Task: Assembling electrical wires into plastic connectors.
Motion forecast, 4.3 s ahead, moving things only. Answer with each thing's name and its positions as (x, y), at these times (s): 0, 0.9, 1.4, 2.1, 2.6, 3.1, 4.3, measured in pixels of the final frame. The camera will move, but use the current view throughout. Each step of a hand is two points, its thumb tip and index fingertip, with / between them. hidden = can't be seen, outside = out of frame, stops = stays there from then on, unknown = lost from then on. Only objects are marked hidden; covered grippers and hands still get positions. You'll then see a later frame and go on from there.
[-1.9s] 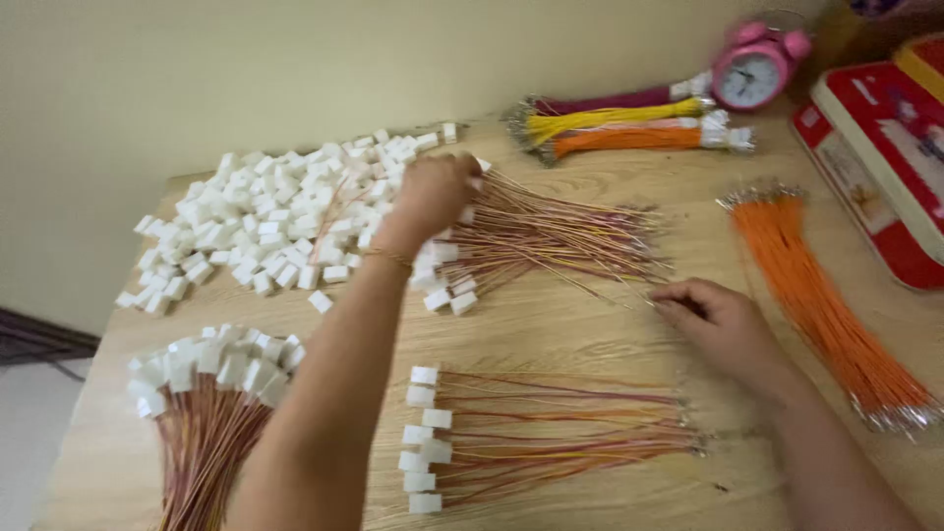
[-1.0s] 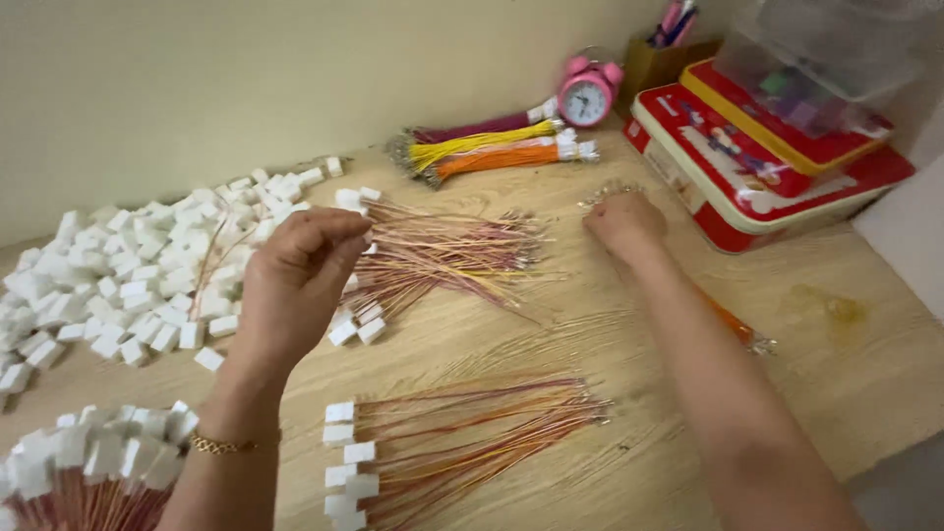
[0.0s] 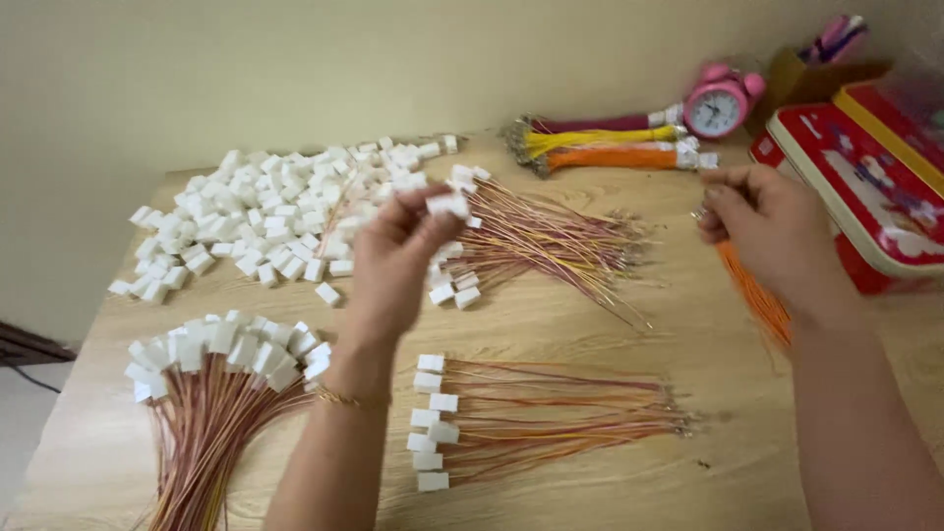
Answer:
white plastic connector with wires: (447, 205) (481, 258) (491, 261) (507, 273) (503, 275) (445, 335) (435, 370)
orange wire with metal terminals: (705, 217) (550, 262) (548, 264) (542, 275) (545, 271) (559, 331) (555, 388)
left hand: (451, 218)/(450, 191) (473, 255)/(482, 232) (482, 258)/(493, 237) (501, 273)/(506, 253) (498, 270)/(500, 247) (446, 338)/(450, 326) (479, 221)/(476, 217)
right hand: (717, 196)/(705, 181) (555, 274)/(556, 264) (557, 265)/(560, 271) (550, 277)/(550, 278) (539, 282)/(543, 255) (641, 336)/(631, 334) (731, 299)/(729, 286)

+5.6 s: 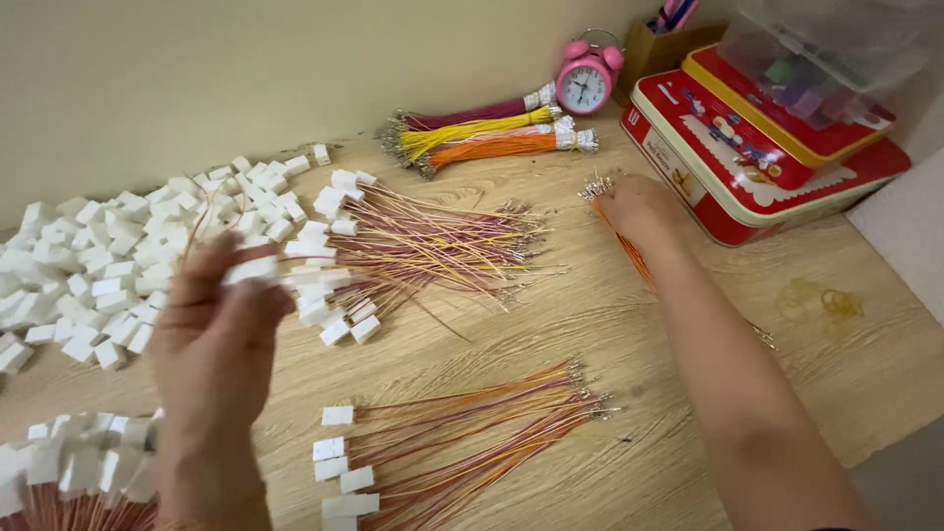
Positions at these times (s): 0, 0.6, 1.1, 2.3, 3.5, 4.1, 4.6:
white plastic connector with wires: (252, 271) (336, 271) (346, 266) (359, 268) (381, 281) (315, 255) (324, 400)
orange wire with metal terminals: hidden (605, 231) (397, 265) (396, 275) (398, 294) (438, 243) (463, 366)
left hand: (259, 289)/(232, 239) (314, 277)/(331, 251) (323, 280)/(332, 242) (329, 280)/(346, 249) (361, 286)/(367, 261) (300, 269)/(296, 231) (314, 413)/(326, 379)
right hand: (600, 203)/(611, 212) (567, 110)/(566, 98) (414, 267)/(409, 262) (415, 281)/(412, 278) (401, 295)/(406, 303) (514, 236)/(502, 241) (585, 330)/(572, 336)

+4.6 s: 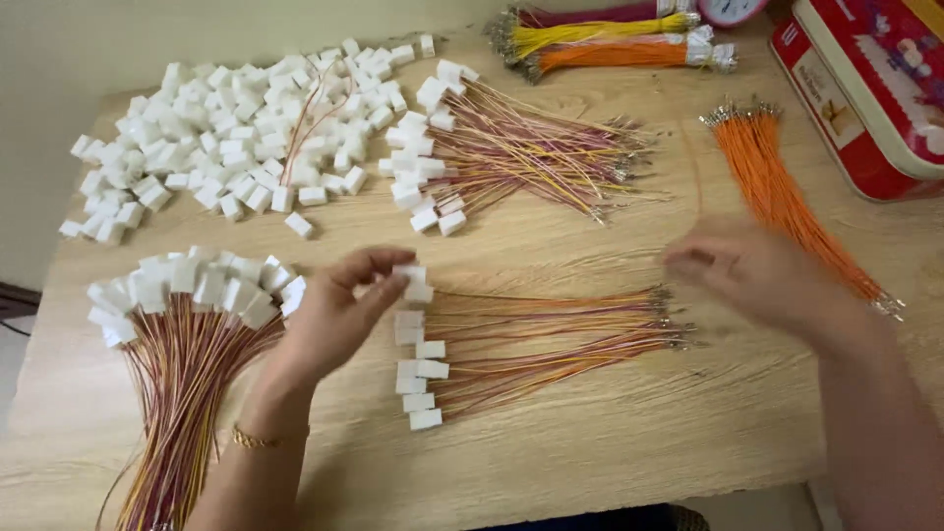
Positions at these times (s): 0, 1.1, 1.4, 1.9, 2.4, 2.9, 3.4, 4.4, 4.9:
orange wire with metal terminals: (546, 273) (541, 295) (541, 295) (541, 295) (541, 295) hidden hidden hidden hidden
white plastic connector with wires: hidden hidden hidden hidden (420, 2) (424, 110) (453, 118) (464, 135) (479, 144)
orange wire with metal terminals: hidden hidden hidden (752, 5) (592, 101) (526, 127) (536, 119) (520, 138) (516, 149)
left hand: (401, 284)/(414, 257) (385, 120)/(391, 107) (442, 113)/(438, 104) (438, 127)/(446, 119) (413, 14)/outside (426, 118)/(436, 79) (446, 123)/(456, 86) (446, 135)/(461, 105) (463, 146)/(475, 116)
right hand: (685, 263)/(667, 268) (670, 83)/(686, 95) outside/(748, 6) outside (608, 100)/(603, 85) (541, 136)/(531, 111) (549, 130)/(545, 109) (542, 138)/(540, 129) (536, 145)/(534, 141)

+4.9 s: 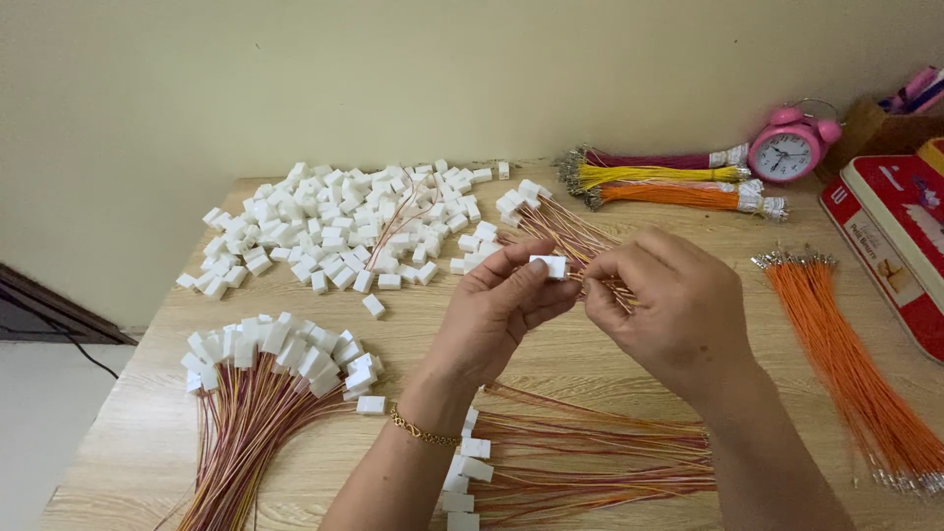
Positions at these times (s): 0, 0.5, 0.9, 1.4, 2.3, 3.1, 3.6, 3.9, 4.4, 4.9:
white plastic connector with wires: (549, 267) (549, 270) (479, 272) (477, 377) hidden hidden hidden hidden hidden hidden
orange wire with metal terminals: (580, 274) (572, 278) (587, 274) (596, 409) hidden hidden hidden hidden hidden hidden
white plastic connector with wires: hidden hidden hidden hidden hidden (503, 209) (515, 79) (535, 216) (530, 253) (528, 260)
orange wire with metal terminals: hidden hidden hidden hidden hidden hidden hidden (760, 259) (582, 260) (574, 267)
left hand: (536, 268)/(548, 244) (539, 271)/(550, 251) (474, 278)/(485, 254) (473, 368)/(477, 350) (497, 224)/(503, 212) (506, 222)/(514, 207) (519, 88)/(523, 55) (534, 228)/(546, 205) (516, 262)/(527, 233) (513, 267)/(529, 237)
right hand: (601, 277)/(600, 274) (583, 291)/(580, 282) (650, 291)/(628, 276) (663, 394)/(647, 389) (718, 333)/(712, 323) (771, 272)/(776, 279) outside (760, 235)/(757, 208) (586, 274)/(580, 257) (590, 282)/(588, 271)

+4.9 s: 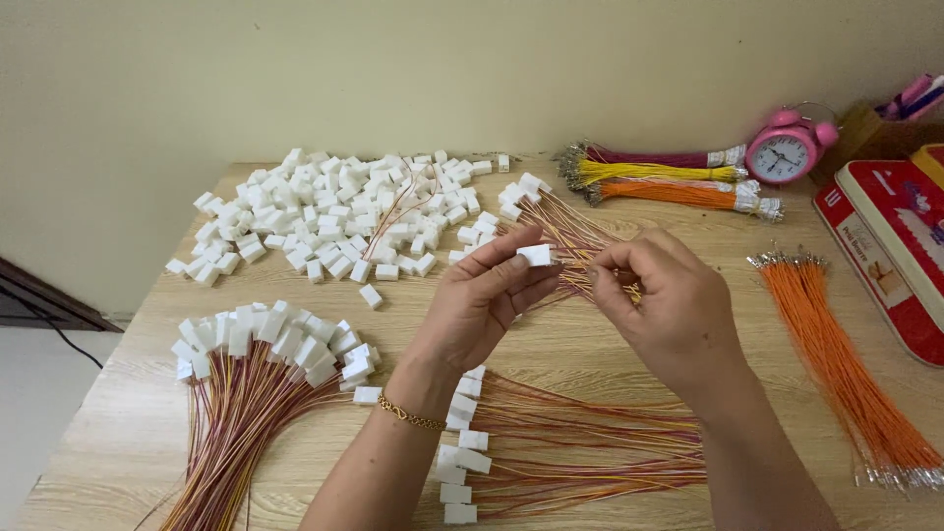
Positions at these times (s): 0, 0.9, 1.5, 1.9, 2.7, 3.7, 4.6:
white plastic connector with wires: (535, 255) (551, 274) (469, 282) (474, 372) hidden hidden hidden
orange wire with metal terminals: (581, 264) (577, 282) (584, 282) (596, 403) hidden hidden hidden
white plastic connector with wires: hidden hidden hidden hidden (535, 184) (483, 237) (531, 259)
left hand: (520, 262)/(536, 232) (541, 279)/(551, 252) (458, 293)/(471, 267) (462, 361)/(471, 341) (532, 171)/(538, 173) (483, 250)/(485, 214) (514, 261)/(526, 234)
right hand: (600, 278)/(598, 268) (591, 287)/(592, 288) (680, 292)/(657, 284) (679, 394)/(665, 389) (733, 342)/(730, 335) (809, 265)/(815, 281) (599, 280)/(596, 263)

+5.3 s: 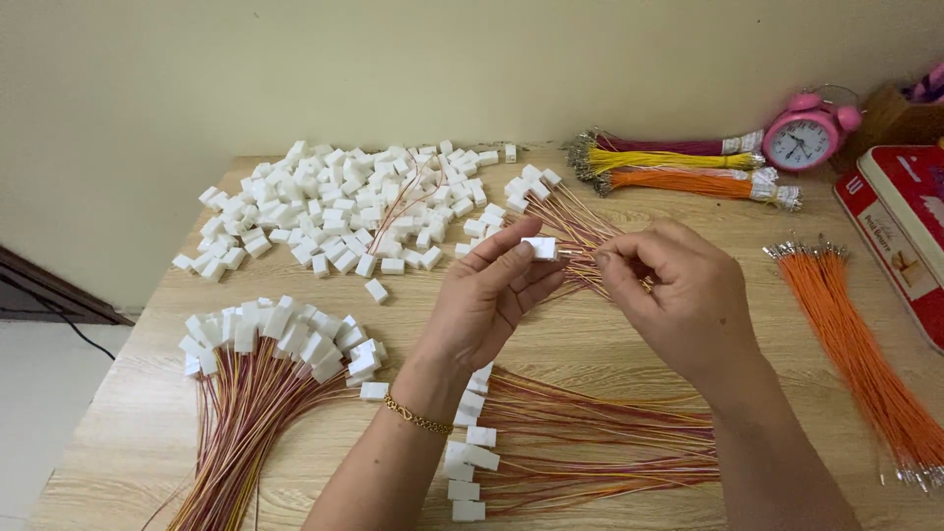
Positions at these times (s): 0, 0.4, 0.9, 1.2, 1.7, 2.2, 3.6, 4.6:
white plastic connector with wires: (540, 248) (545, 253) (549, 263) (555, 269) (466, 274) (483, 366) hidden hidden
orange wire with metal terminals: (587, 254) (586, 262) (577, 273) (576, 276) (586, 277) (599, 397) hidden hidden
left hand: (523, 249)/(536, 226) (528, 255)/(542, 229) (539, 265)/(542, 239) (546, 268)/(548, 245) (458, 283)/(467, 255) (476, 362)/(483, 341) (506, 206)/(506, 196) (550, 188)/(548, 185)
right hand: (608, 264)/(605, 255) (607, 266)/(605, 265) (590, 275)/(589, 288) (583, 278)/(587, 292) (695, 293)/(670, 283) (684, 383)/(666, 378) (700, 345)/(692, 340) (690, 339)/(684, 335)

